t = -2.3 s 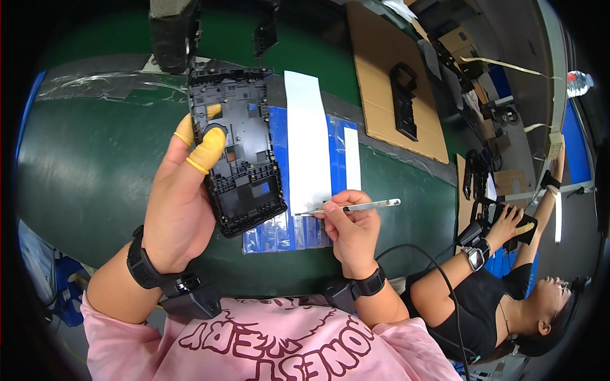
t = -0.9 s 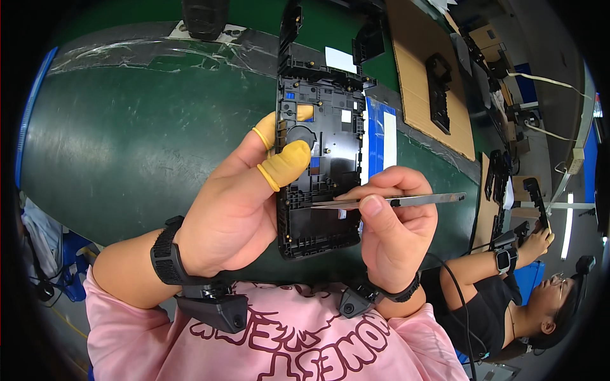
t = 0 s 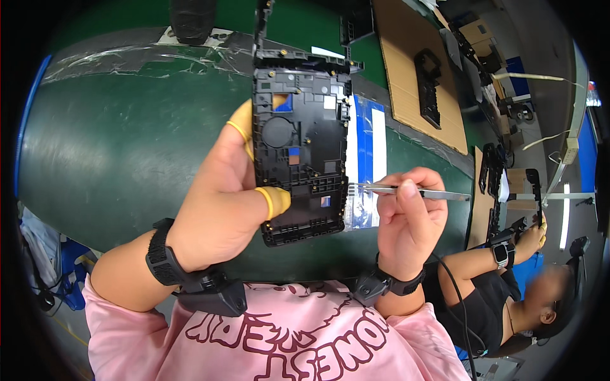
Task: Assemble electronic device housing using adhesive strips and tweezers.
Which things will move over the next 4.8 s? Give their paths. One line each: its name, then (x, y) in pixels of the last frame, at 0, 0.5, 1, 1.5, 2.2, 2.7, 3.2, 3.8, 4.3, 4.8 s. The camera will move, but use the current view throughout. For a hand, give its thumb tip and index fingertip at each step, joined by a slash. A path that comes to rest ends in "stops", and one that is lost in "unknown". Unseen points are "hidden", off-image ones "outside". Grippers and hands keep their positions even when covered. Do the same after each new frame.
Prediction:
black plastic device housing: (302, 119) (280, 110) (287, 118) (294, 139) hidden hidden (279, 155) (353, 88) outside outside
black plastic device housing: (429, 90) (429, 90) (429, 90) (429, 90) (429, 90) (429, 90) (429, 90) (429, 90) (429, 90) (436, 61)
metal tweezers: (412, 192) (397, 191) (390, 189) (407, 197) (371, 178) (368, 181) (371, 190) (425, 216) (406, 220) (403, 207)
left hand: (295, 201)/(284, 95) (231, 89)/(264, 79) (232, 92)/(276, 91) (264, 120)/(291, 108) unknown
right hand: (399, 186)/(406, 175) (375, 184)/(381, 176) (369, 184)/(374, 175) (390, 193)/(400, 170) (343, 176)/(353, 153) (336, 180)/(348, 153) (352, 184)/(360, 156) (417, 210)/(418, 203) (398, 214)/(398, 207) (398, 202)/(396, 190)

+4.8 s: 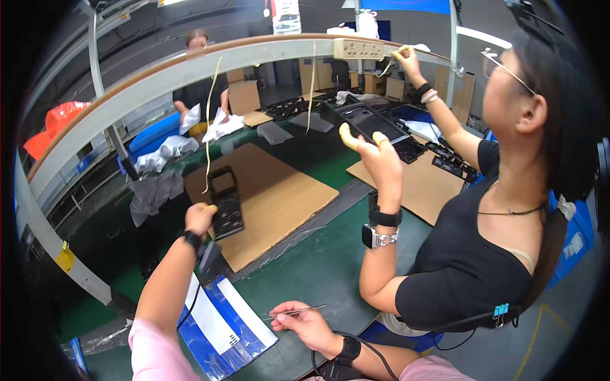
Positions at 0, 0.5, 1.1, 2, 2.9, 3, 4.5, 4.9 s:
black plastic device housing: (226, 203) (165, 325) (167, 339) (170, 338) (161, 339) (160, 340) (158, 340) (154, 341)
metal tweezers: (295, 311) (290, 317) (257, 320) (240, 326) (210, 342) (210, 342) (255, 318) (252, 320)
left hand: (215, 208)/(212, 217) (153, 327)/(162, 318) (162, 347)/(161, 331) (167, 343)/(170, 330) (167, 343)/(172, 327) (166, 343)/(171, 328) (159, 342)/(164, 330) (158, 343)/(164, 330)
right hand: (282, 315)/(276, 309) (268, 319)/(266, 316) (245, 326)/(247, 321) (232, 332)/(231, 326) (204, 348)/(203, 339) (204, 347)/(202, 338) (247, 323)/(246, 317) (244, 325)/(243, 318)

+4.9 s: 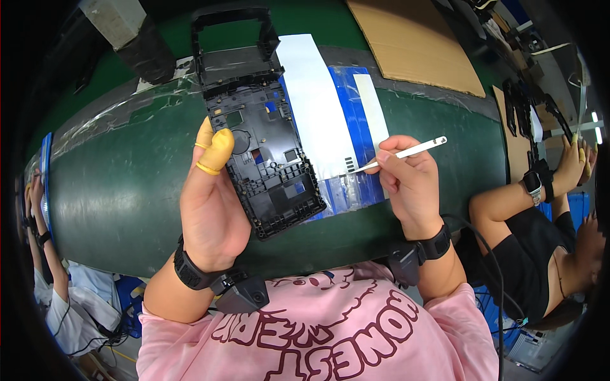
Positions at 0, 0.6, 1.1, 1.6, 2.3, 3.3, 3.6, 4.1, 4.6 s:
black plastic device housing: (255, 133) (267, 137) (262, 136) (260, 135) (263, 129) (161, 2) stops
metal tweezers: (398, 155) (350, 146) (344, 145) (342, 144) (446, 151) (379, 91) (380, 89) (378, 87) (374, 91)
left hand: (222, 132)/(238, 105) (226, 133)/(257, 110) (222, 132)/(260, 109) (220, 132)/(258, 109) (276, 157)/(279, 109) (246, 109)/(261, 98) (246, 103)/(262, 93) (252, 98)/(270, 88) (233, 117)/(250, 103)
right hand: (380, 154)/(381, 144) (328, 150)/(326, 129) (325, 146)/(325, 127) (324, 147)/(323, 126) (446, 144)/(441, 134) (379, 86)/(372, 79) (378, 85)/(371, 83) (377, 82)/(371, 80) (369, 88)/(364, 85)

